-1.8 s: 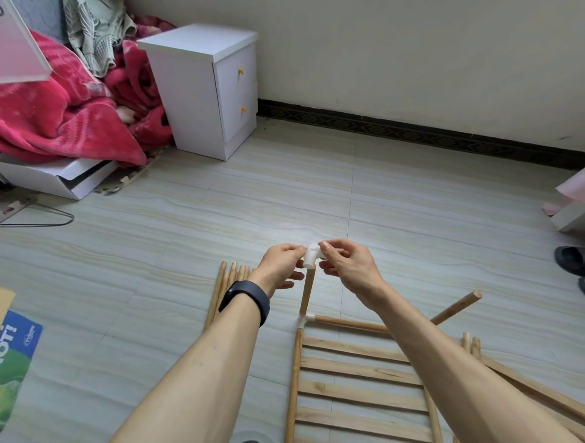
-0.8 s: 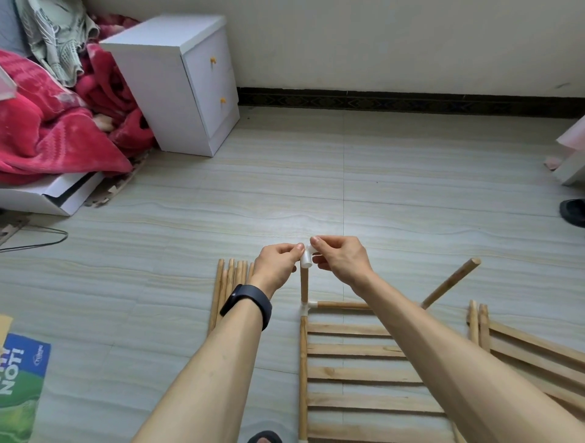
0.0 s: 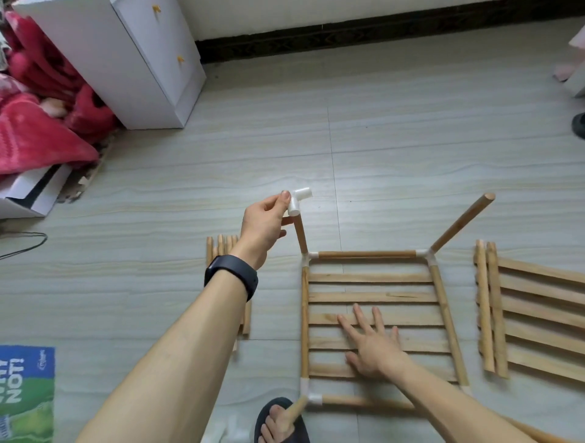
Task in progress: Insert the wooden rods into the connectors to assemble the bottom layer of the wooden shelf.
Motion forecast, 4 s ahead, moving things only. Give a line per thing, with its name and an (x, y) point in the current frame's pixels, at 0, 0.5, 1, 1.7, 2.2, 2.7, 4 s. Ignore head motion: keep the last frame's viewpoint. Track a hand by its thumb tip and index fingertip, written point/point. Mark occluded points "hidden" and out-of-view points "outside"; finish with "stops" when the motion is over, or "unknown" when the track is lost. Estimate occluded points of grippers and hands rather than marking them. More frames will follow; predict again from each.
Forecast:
white plastic corner connector: (295, 200) (291, 174) (290, 171) (293, 177) stops
white plastic corner connector: hidden hidden hidden hidden hidden (218, 393) (284, 372)
left hand: (286, 192)/(291, 196) (299, 178)/(291, 171) (295, 175)/(299, 175) (199, 384)/(176, 376) (198, 395)/(203, 378) (223, 394)/(211, 403) (278, 379)/(289, 355)
right hand: (346, 352)/(340, 312) (354, 322)/(338, 289) (362, 317)/(337, 288) (360, 317)/(338, 288) (364, 329)/(338, 295) (349, 345)/(346, 314) (294, 370)/(303, 371)

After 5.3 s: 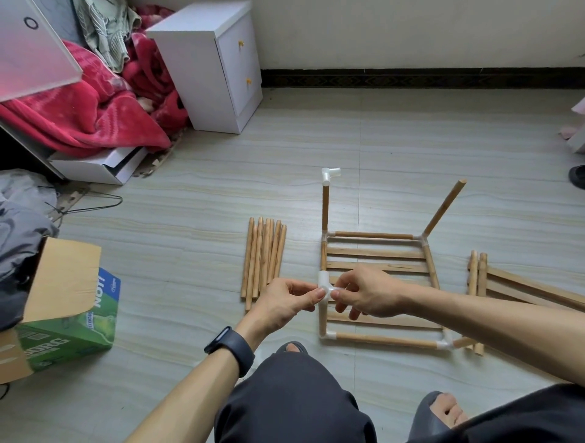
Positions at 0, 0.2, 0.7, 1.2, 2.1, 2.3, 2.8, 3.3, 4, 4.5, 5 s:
white plastic corner connector: (325, 287) (324, 291) (317, 274) stops
white plastic corner connector: hidden hidden hidden (212, 358) (472, 196) (524, 253) (518, 304) (524, 323) (524, 327) (517, 325) hidden
left hand: (328, 288)/(324, 290) (328, 292)/(326, 294) (275, 286)/(275, 290) (213, 364)/(209, 359) (480, 177)/(468, 199) (528, 231)/(512, 257) (536, 288)/(517, 301) (524, 322)/(512, 322) (516, 328)/(508, 330) (513, 328)/(502, 324) (340, 211)/(341, 212)
right hand: (329, 289)/(335, 299) (328, 295)/(336, 305) (322, 275)/(324, 253) (308, 291)/(293, 267) (495, 194)/(475, 204) (529, 237)/(500, 251) (530, 295)/(518, 304) (529, 320)/(524, 330) (526, 327)/(526, 338) (522, 323)/(528, 329) (420, 284)/(409, 259)

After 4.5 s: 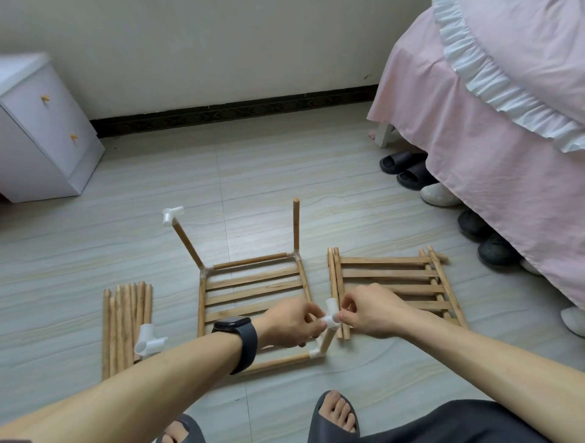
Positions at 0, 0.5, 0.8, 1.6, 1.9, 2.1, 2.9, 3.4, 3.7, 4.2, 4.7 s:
white plastic corner connector: hidden hidden hidden hidden (25, 388) (9, 300) (248, 185) (279, 169) (273, 184) (268, 181) (270, 185)
left hand: (328, 320)/(327, 317) (151, 268)/(158, 267) (64, 413)/(73, 410) outside (56, 379)/(61, 374) (55, 284)/(60, 276) (192, 219)/(188, 207) (174, 214)/(170, 208) (175, 225)/(168, 202) (180, 230)/(167, 201) (178, 230)/(168, 200)
right hand: (334, 312)/(344, 313) (234, 317)/(228, 294) (162, 352)/(119, 328) (155, 363)/(112, 338) (142, 363)/(110, 343) (113, 329)/(121, 299) (269, 202)/(276, 193) (299, 193)/(302, 192) (300, 197)/(300, 198) (288, 198)/(297, 201) (303, 199)/(298, 196)

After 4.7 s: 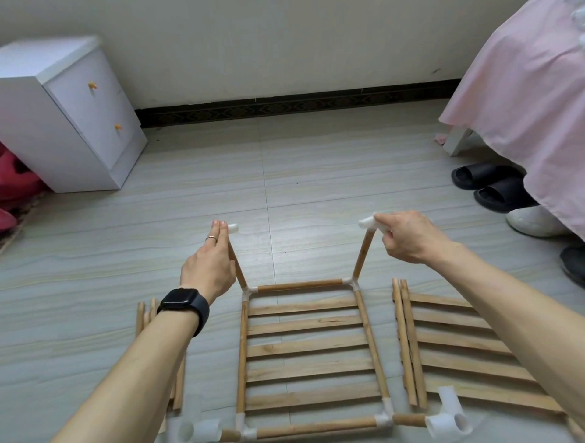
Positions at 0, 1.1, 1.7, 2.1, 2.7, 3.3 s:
white plastic corner connector: (196, 427) (196, 427) (210, 399) (218, 382) (212, 381) hidden
white plastic corner connector: (449, 419) (449, 419) (449, 419) (441, 395) (421, 397) (414, 388)
white plastic corner connector: (371, 223) (369, 225) (381, 271) stops
left hand: (230, 256)/(221, 217) (217, 272)/(220, 225) (253, 386)/(252, 367) (232, 370)/(239, 384) (225, 368)/(230, 385) (219, 356)/(226, 379)
right hand: (388, 230)/(378, 223) (373, 226)/(379, 227) (422, 380)/(421, 378) (420, 368)/(416, 381) (413, 354)/(410, 364) (411, 347)/(406, 357)

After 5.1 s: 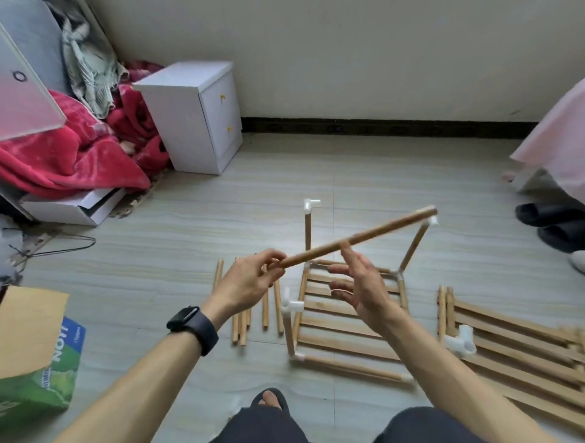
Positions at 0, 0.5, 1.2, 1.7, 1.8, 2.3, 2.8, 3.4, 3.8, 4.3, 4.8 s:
white plastic corner connector: (290, 303) (290, 303) (295, 308) (293, 307) (293, 306) (293, 308) (294, 312) (307, 310) (319, 309) stops
round wooden rod: (352, 239) (392, 291) (397, 325) (387, 328) (386, 327) (387, 335) (373, 320) (370, 323) (446, 336) (447, 325) (355, 325)
left hand: (282, 270)/(288, 261) (303, 264)/(309, 271) (285, 276)/(292, 299) (283, 276)/(288, 293) (281, 276)/(287, 293) (281, 274)/(291, 298) (278, 277)/(288, 303) (298, 283)/(297, 289) (444, 329)/(435, 311) (447, 327)/(427, 329) (439, 336)/(420, 335)
right hand: (343, 242)/(332, 254) (403, 281)/(395, 292) (401, 319)/(389, 322) (397, 323)/(381, 322) (395, 322)/(380, 320) (394, 330)/(378, 327) (374, 312)/(370, 318) (415, 347)/(405, 350) (465, 344)/(453, 352) (474, 318)/(455, 336) (470, 318)/(456, 339)

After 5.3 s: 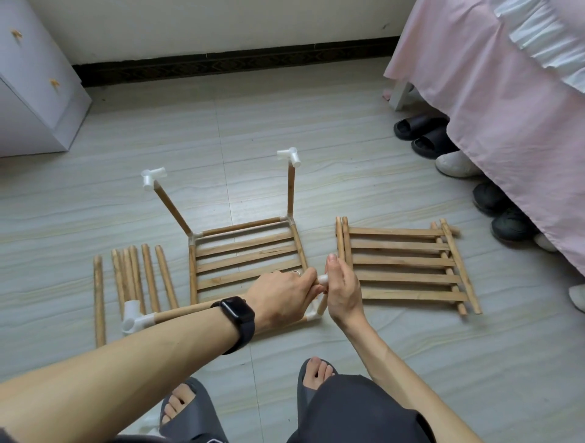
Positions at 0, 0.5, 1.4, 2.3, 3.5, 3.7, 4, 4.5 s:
white plastic corner connector: (151, 177) (151, 177) (138, 177) (103, 179) (176, 282) (230, 299) hidden hidden
white plastic corner connector: (134, 319) (134, 319) (122, 327) (142, 305) (307, 209) (311, 187) (303, 167) (266, 139)
white plastic corner connector: (324, 279) (324, 283) (326, 282) (324, 223) (251, 124) (211, 128) (175, 147) (138, 163)
white plastic corner connector: (291, 156) (291, 156) (279, 158) (237, 128) (126, 157) (103, 199) hidden hidden
round wooden rod: (224, 302) (242, 300) (244, 298) (257, 264) (286, 165) (267, 156) (246, 156) (207, 150)
slatted wooden shelf frame with legs: (249, 276) (249, 276) (241, 277) (229, 259) (233, 253) (227, 264) (230, 270) (232, 260)
left hand: (321, 283)/(304, 284) (200, 240)/(199, 245) (147, 262)/(171, 273) (159, 233)/(152, 219) (172, 262)/(169, 266) (220, 288)/(216, 291) (175, 243)/(172, 226) (161, 265)/(159, 281)
right hand: (333, 255)/(325, 280) (332, 253)/(325, 280) (323, 227)/(306, 244) (240, 285)/(256, 251) (323, 221)/(321, 205) (315, 203)/(321, 183) (244, 294)/(258, 271) (315, 239)/(318, 238)

